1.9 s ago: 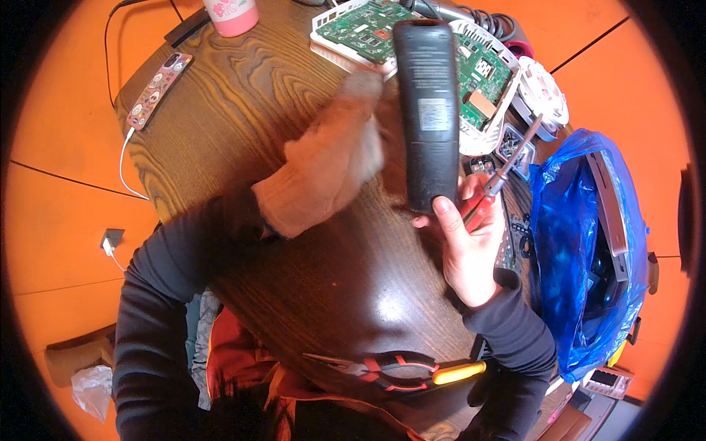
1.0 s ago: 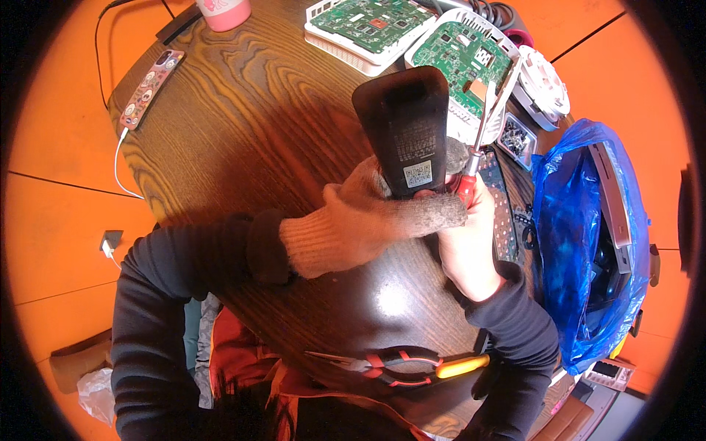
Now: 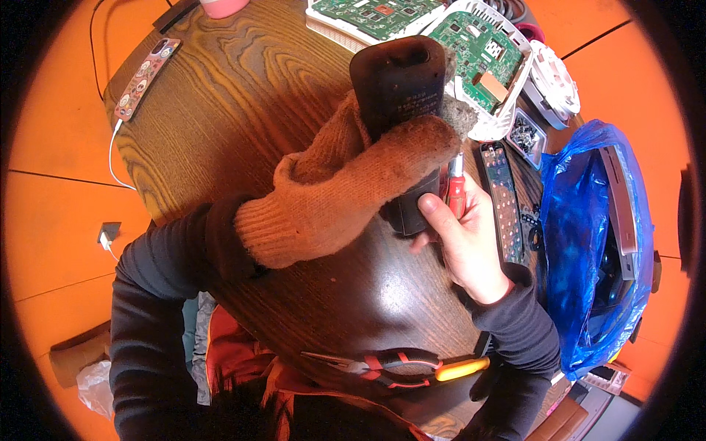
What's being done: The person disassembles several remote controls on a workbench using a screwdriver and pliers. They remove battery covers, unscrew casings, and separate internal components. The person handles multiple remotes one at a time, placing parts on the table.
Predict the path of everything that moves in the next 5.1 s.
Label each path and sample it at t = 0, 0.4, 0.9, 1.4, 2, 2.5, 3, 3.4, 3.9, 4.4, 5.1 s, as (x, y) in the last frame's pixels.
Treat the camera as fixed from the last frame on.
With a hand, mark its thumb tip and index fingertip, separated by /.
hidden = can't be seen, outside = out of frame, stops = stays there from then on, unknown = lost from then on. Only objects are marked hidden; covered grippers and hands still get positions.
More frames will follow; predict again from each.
black remote control: (404, 121) (438, 183) (336, 90) (333, 73) (322, 79) (325, 86) (322, 79) (317, 66) (343, 92) (342, 81) (347, 71)
black battery cover: (415, 209) (419, 196) (423, 183) (427, 165) stops
red-handled screwdriver: (456, 172) (461, 164) (467, 156) (497, 178) (428, 198) (425, 194) (439, 184) (446, 185) (461, 185) (454, 180) (456, 188)
left hand: (434, 148)/(427, 86) (449, 189)/(466, 99) (309, 29)/(336, 26) (291, 23)/(343, 22) (296, 37)/(327, 46) (304, 46)/(328, 58) (311, 60)/(315, 57) (284, 8)/(320, 19) (315, 8)/(348, 14) (327, 39)/(346, 25) (317, 26)/(345, 22)
right hand: (409, 202)/(418, 185) (406, 213)/(422, 172) (427, 187)/(443, 172) (456, 186)/(470, 170) (429, 218)/(431, 188) (428, 216)/(430, 181) (442, 206)/(449, 165) (454, 206)/(450, 165) (458, 210)/(453, 168) (461, 201)/(465, 155) (446, 209)/(453, 166)

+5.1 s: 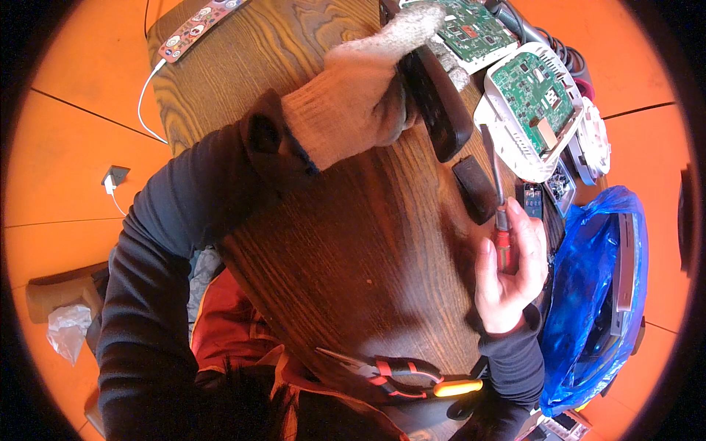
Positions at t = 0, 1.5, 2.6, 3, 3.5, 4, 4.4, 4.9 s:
black remote control: (428, 79) (409, 89) (396, 81) (429, 125) (398, 58) (400, 76) stops
red-handled screwdriver: (502, 218) (449, 225) (435, 222) (404, 215) (460, 229) (444, 221) (439, 219) (436, 220)
left hand: (413, 27)/(439, 33) (417, 36)/(419, 53) (418, 39)/(420, 57) (455, 65)/(448, 90) outside/(427, 32) (406, 15)/(433, 41) (400, 19)/(429, 47) (393, 26)/(421, 53)
right hand: (486, 235)/(507, 199) (452, 279)/(449, 228) (442, 275)/(437, 226) (413, 252)/(409, 214) (449, 253)/(461, 214) (438, 249)/(447, 212) (436, 252)/(437, 212) (435, 250)/(433, 214)

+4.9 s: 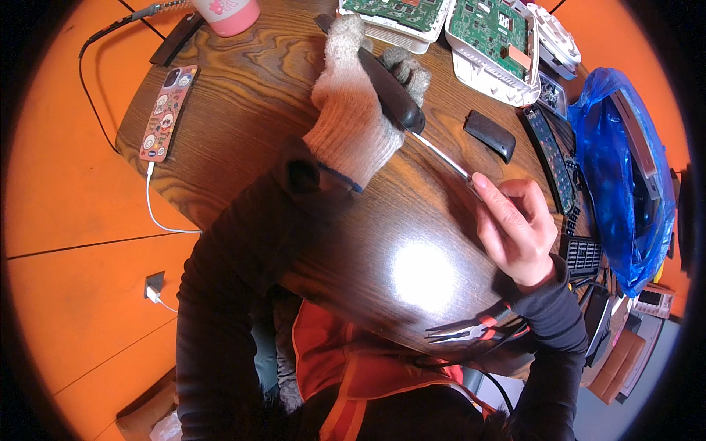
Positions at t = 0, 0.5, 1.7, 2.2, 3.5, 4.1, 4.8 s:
black remote control: (373, 75) (374, 77) (363, 75) (366, 74) (367, 70) (378, 69) (398, 74)
red-handled screwdriver: (471, 181) (466, 178) (467, 182) (474, 175) (480, 168) (487, 151) (489, 155)
left hand: (345, 31)/(384, 45) (348, 34)/(387, 49) (340, 30)/(359, 55) (376, 61)/(365, 56) (396, 65)/(383, 52) (398, 55)/(393, 37) (407, 35)/(441, 48)
right hand: (481, 205)/(469, 178) (479, 208)/(466, 177) (470, 208)/(466, 165) (477, 200)/(472, 161) (481, 189)/(477, 157) (497, 181)/(488, 148) (496, 187)/(492, 151)

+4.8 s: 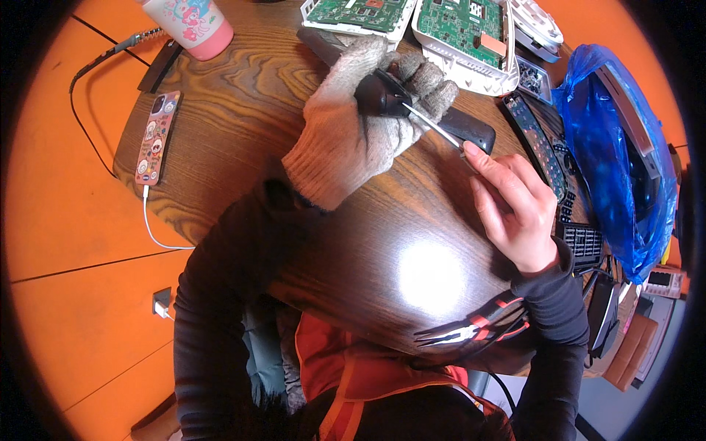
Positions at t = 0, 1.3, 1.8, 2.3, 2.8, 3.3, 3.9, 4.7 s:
black remote control: (362, 79) (357, 81) (358, 78) (355, 78) (353, 77) (350, 77) (362, 82) (344, 68)
red-handled screwdriver: (464, 150) (452, 152) (454, 165) (446, 157) (444, 161) (452, 172) (445, 158) (461, 162)
left hand: (367, 39)/(402, 47) (362, 51)/(399, 59) (358, 43)/(392, 48) (350, 47)/(395, 56) (388, 59)/(404, 63) (352, 46)/(392, 54) (332, 43)/(409, 47) (352, 34)/(397, 40)
right hand: (477, 182)/(465, 146) (482, 189)/(450, 148) (461, 187)/(451, 149) (469, 188)/(445, 155) (470, 192)/(446, 159) (457, 193)/(446, 159) (468, 200)/(442, 160) (466, 182)/(455, 150)

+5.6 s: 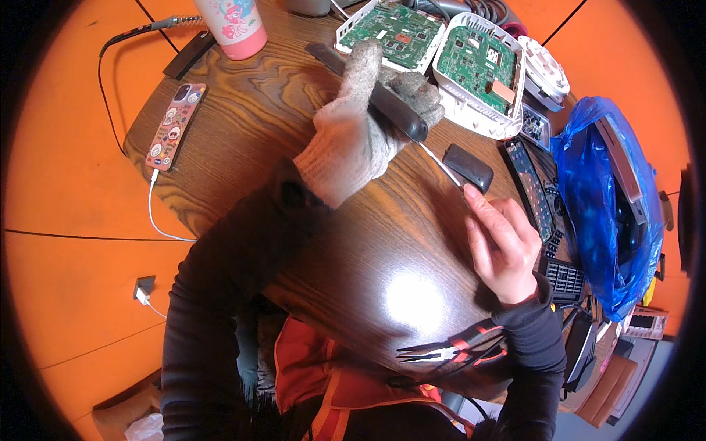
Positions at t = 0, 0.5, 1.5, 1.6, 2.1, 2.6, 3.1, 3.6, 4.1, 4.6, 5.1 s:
black remote control: (373, 93) (377, 107) (370, 109) (369, 110) (368, 101) (363, 88) (365, 99) (364, 103) (376, 100) (374, 106) (376, 111)
red-handled screwdriver: (463, 191) (458, 192) (464, 202) (466, 198) (476, 183) (463, 186) (451, 192) (449, 188) (472, 189) (475, 195) (476, 201)
left hand: (360, 50)/(402, 60) (373, 69)/(405, 76) (363, 71)/(395, 88) (359, 71)/(393, 90) (362, 64)/(395, 74) (391, 72)/(399, 73) (409, 91)/(383, 81) (393, 82)/(395, 87) (377, 70)/(392, 72) (394, 74)/(397, 75) (397, 78)/(400, 86)
right hand: (467, 218)/(464, 188) (473, 222)/(460, 192) (465, 221)/(461, 185) (469, 219)/(464, 185) (481, 208)/(477, 175) (471, 215)/(463, 182) (460, 225)/(452, 190) (464, 224)/(453, 190) (476, 209)/(469, 178) (476, 212)/(466, 180) (484, 209)/(464, 183)

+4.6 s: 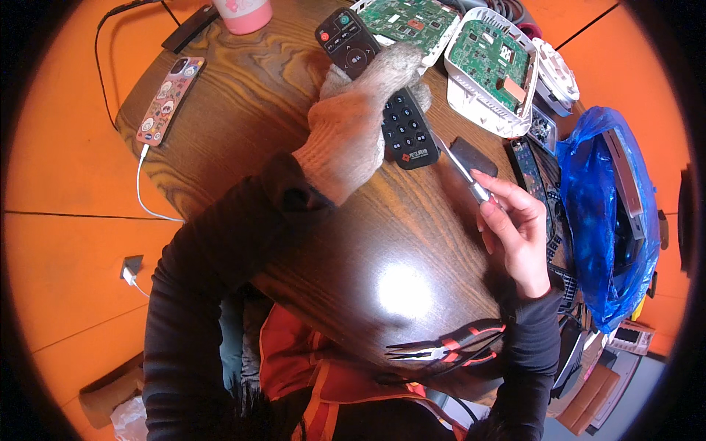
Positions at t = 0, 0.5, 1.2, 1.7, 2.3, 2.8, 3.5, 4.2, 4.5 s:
black remote control: (382, 90) (384, 95) (385, 97) (376, 90) (422, 91) (414, 95) (394, 72) (396, 78) (395, 80)
red-handled screwdriver: (479, 192) (479, 198) (483, 201) (505, 175) (502, 179) (497, 191) (472, 175) stops
left hand: (406, 59)/(409, 60) (410, 63)/(411, 72) (411, 63)/(415, 71) (403, 62)/(399, 67) (428, 98)/(436, 88) (424, 80)/(425, 65) (420, 78)/(422, 62) (424, 107)/(435, 81) (413, 97)/(420, 75)
right hand: (478, 210)/(471, 176) (488, 207)/(469, 179) (492, 210)/(471, 178) (507, 184)/(499, 156) (500, 192)/(497, 158) (490, 208)/(496, 168) (482, 208)/(477, 173) (483, 208)/(475, 172) (479, 203)/(474, 169)

